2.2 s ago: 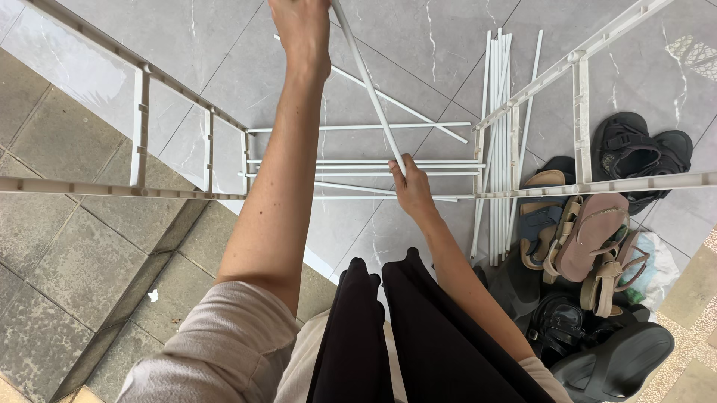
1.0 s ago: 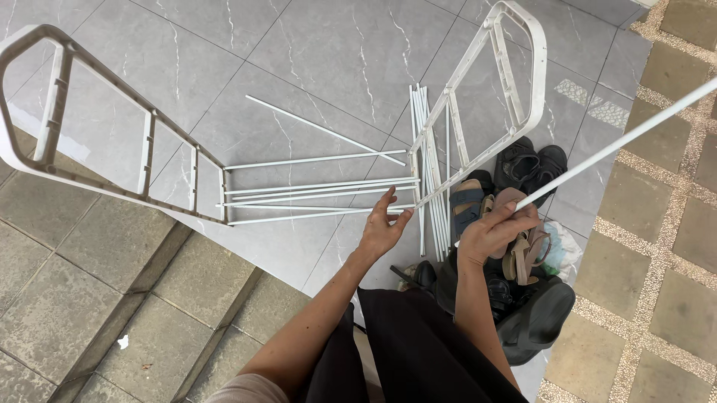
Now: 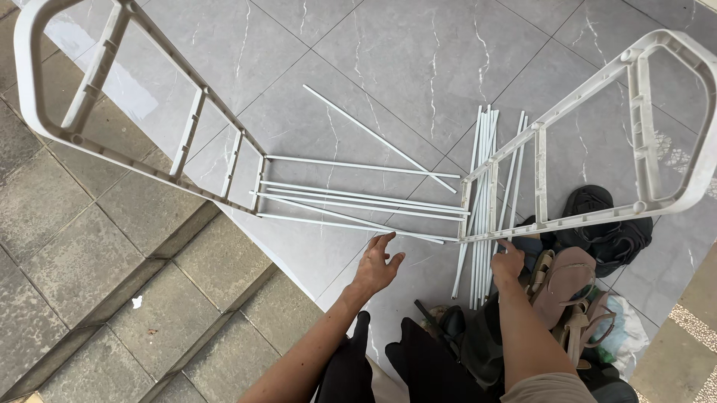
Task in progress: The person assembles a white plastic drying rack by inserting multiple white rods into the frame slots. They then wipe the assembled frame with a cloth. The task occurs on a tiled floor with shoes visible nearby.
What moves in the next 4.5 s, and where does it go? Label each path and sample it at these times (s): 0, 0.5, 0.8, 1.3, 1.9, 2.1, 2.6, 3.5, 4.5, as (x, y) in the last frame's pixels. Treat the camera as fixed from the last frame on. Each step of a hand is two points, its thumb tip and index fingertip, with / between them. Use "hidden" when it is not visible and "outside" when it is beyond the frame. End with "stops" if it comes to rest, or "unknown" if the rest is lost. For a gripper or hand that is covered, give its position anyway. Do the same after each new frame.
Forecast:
white rod: (511, 177) (522, 166) (513, 159) hidden hidden hidden hidden hidden hidden
pair of white rods: (361, 200) (361, 200) (361, 200) (361, 200) (361, 200) (361, 200) (361, 200) (357, 179) (335, 175)
left hand: (402, 257)/(392, 235) (384, 259)/(374, 238) (328, 238)/(311, 227) (252, 207)/(234, 203) (242, 199)/(236, 197) (241, 200)/(237, 197) (243, 198)/(239, 195) (239, 195)/(239, 199) (244, 189)/(235, 196)
right hand: (501, 256)/(501, 238) (498, 256)/(500, 236) (458, 264)/(462, 255) (309, 216)/(311, 208) (275, 208)/(281, 196) (265, 208)/(272, 205) (264, 202)/(273, 202) (307, 179)/(313, 177) (293, 181)/(301, 180)

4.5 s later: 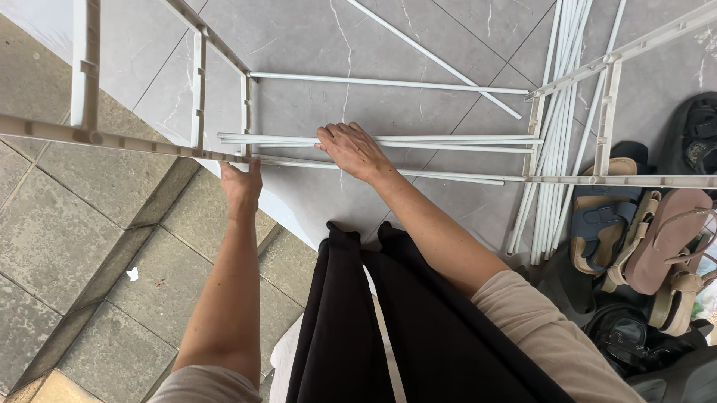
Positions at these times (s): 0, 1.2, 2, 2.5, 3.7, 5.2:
pair of white rods: (381, 140) (352, 143) (366, 122) (463, 61) (655, 140) hidden
left hand: (251, 159)/(241, 167) (383, 133)/(394, 138) (409, 123)/(411, 125) (489, 113)/(447, 80) (490, 238)/(494, 207) (330, 205)/(318, 203)
right hand: (317, 146)/(326, 143) (517, 139)/(516, 142) (486, 155)/(507, 143) (497, 114)/(501, 119) (578, 243)/(563, 250) (456, 210)/(455, 202)

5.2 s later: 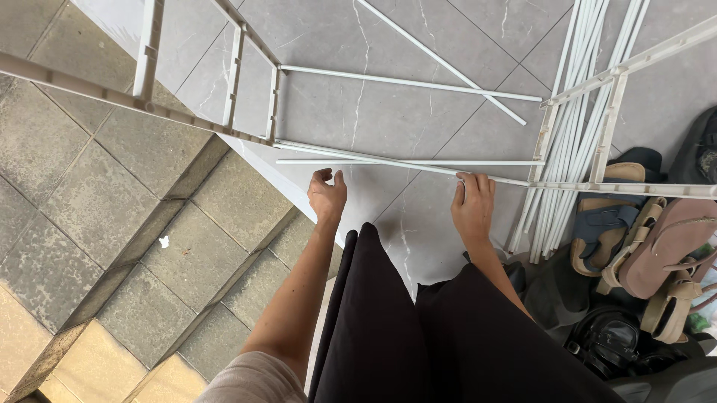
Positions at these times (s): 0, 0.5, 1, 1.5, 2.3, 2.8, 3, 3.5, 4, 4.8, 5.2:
pair of white rods: (401, 161) (401, 161) (399, 144) (405, 138) (384, 110) (403, 117) (385, 116) (405, 168) (415, 114) outside (652, 135)
left hand: (340, 174)/(329, 173) (330, 152)/(314, 155) (326, 142)/(324, 153) (322, 146)/(323, 153) (347, 143)/(324, 140) (363, 120)/(352, 123) (374, 124)/(362, 123) (399, 151)/(397, 149) (431, 134)/(434, 132) (519, 211)/(497, 181) (473, 217)/(461, 190)
right hand: (459, 186)/(458, 177) (409, 154)/(411, 150) (406, 161)/(414, 153) (424, 158)/(427, 149) (434, 128)/(427, 131) (426, 129)/(421, 127) (410, 137)/(410, 128) (421, 188)/(424, 176) (468, 221)/(469, 224) (678, 292)/(654, 276) (569, 215)/(568, 224)

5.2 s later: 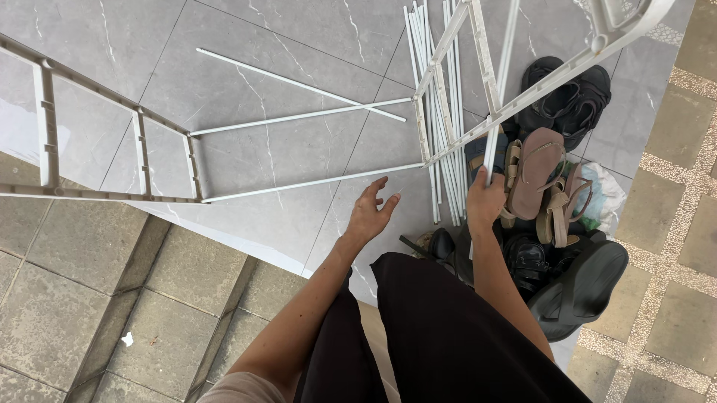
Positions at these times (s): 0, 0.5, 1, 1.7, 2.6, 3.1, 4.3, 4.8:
pair of white rods: (502, 84) (454, 86) (451, 68) hidden hidden hidden hidden hidden
white rod: (301, 85) (301, 85) (301, 85) (305, 78) (274, 32) (284, 37) (473, 68) (467, 61)
left hand: (398, 197)/(384, 179) (339, 190)/(324, 171) (308, 198)/(244, 191) (313, 203)/(249, 197) (312, 204)/(248, 199) (304, 204)/(240, 200) (393, 200)/(388, 162) (365, 198)/(355, 165)
right hand: (482, 170)/(487, 178) (455, 156)/(466, 144) (436, 181)/(441, 173) (355, 102)/(353, 97) (293, 39)/(291, 31) (334, 105)/(336, 103) (469, 161)/(476, 143) (462, 137)/(467, 126)

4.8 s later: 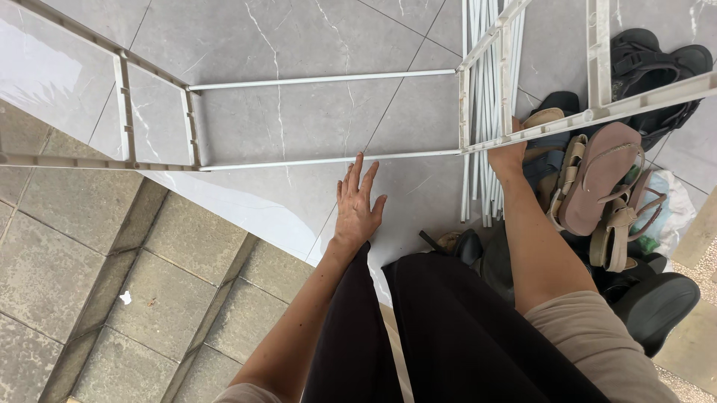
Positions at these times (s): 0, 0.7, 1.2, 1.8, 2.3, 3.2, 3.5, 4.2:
left hand: (381, 200)/(374, 163) (210, 202)/(173, 208) (194, 176)/(186, 173) (192, 180)/(190, 177) (192, 180)/(190, 176) (216, 191)/(206, 208) (307, 182)/(299, 164) (201, 142)/(180, 112)
right hand: (496, 135)/(503, 122) (362, 187)/(367, 180) (246, 188)/(248, 173) (213, 180)/(216, 180) (213, 182)/(214, 186) (239, 181)/(259, 172) (371, 155)/(378, 162) (331, 117)/(335, 97)

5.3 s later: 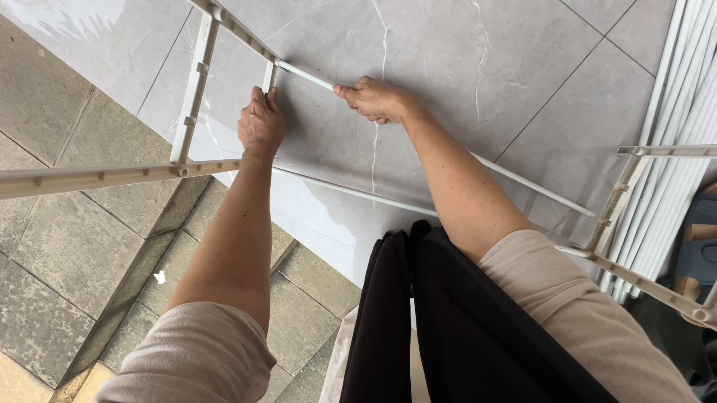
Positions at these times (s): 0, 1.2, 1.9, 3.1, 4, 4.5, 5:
white rod: (437, 140) (450, 95) (445, 81) (587, 30) (595, 53) stops
white plastic ladder-shaped side frame: (84, 73) (81, 95) (99, 87) (99, 87) (99, 87) (99, 87) (22, 94)
left hand: (274, 89)/(268, 105) (245, 94)/(241, 111) (283, 88)/(224, 75) (384, 179)/(315, 126) (386, 152)/(326, 105) (246, 128)/(223, 121) (232, 113)/(247, 121)
right hand: (334, 88)/(363, 109) (394, 74)/(381, 60) (502, 114)/(504, 110) (533, 90)/(566, 47) (400, 146)/(394, 136) (276, 163)/(280, 153) (264, 142)/(267, 144)

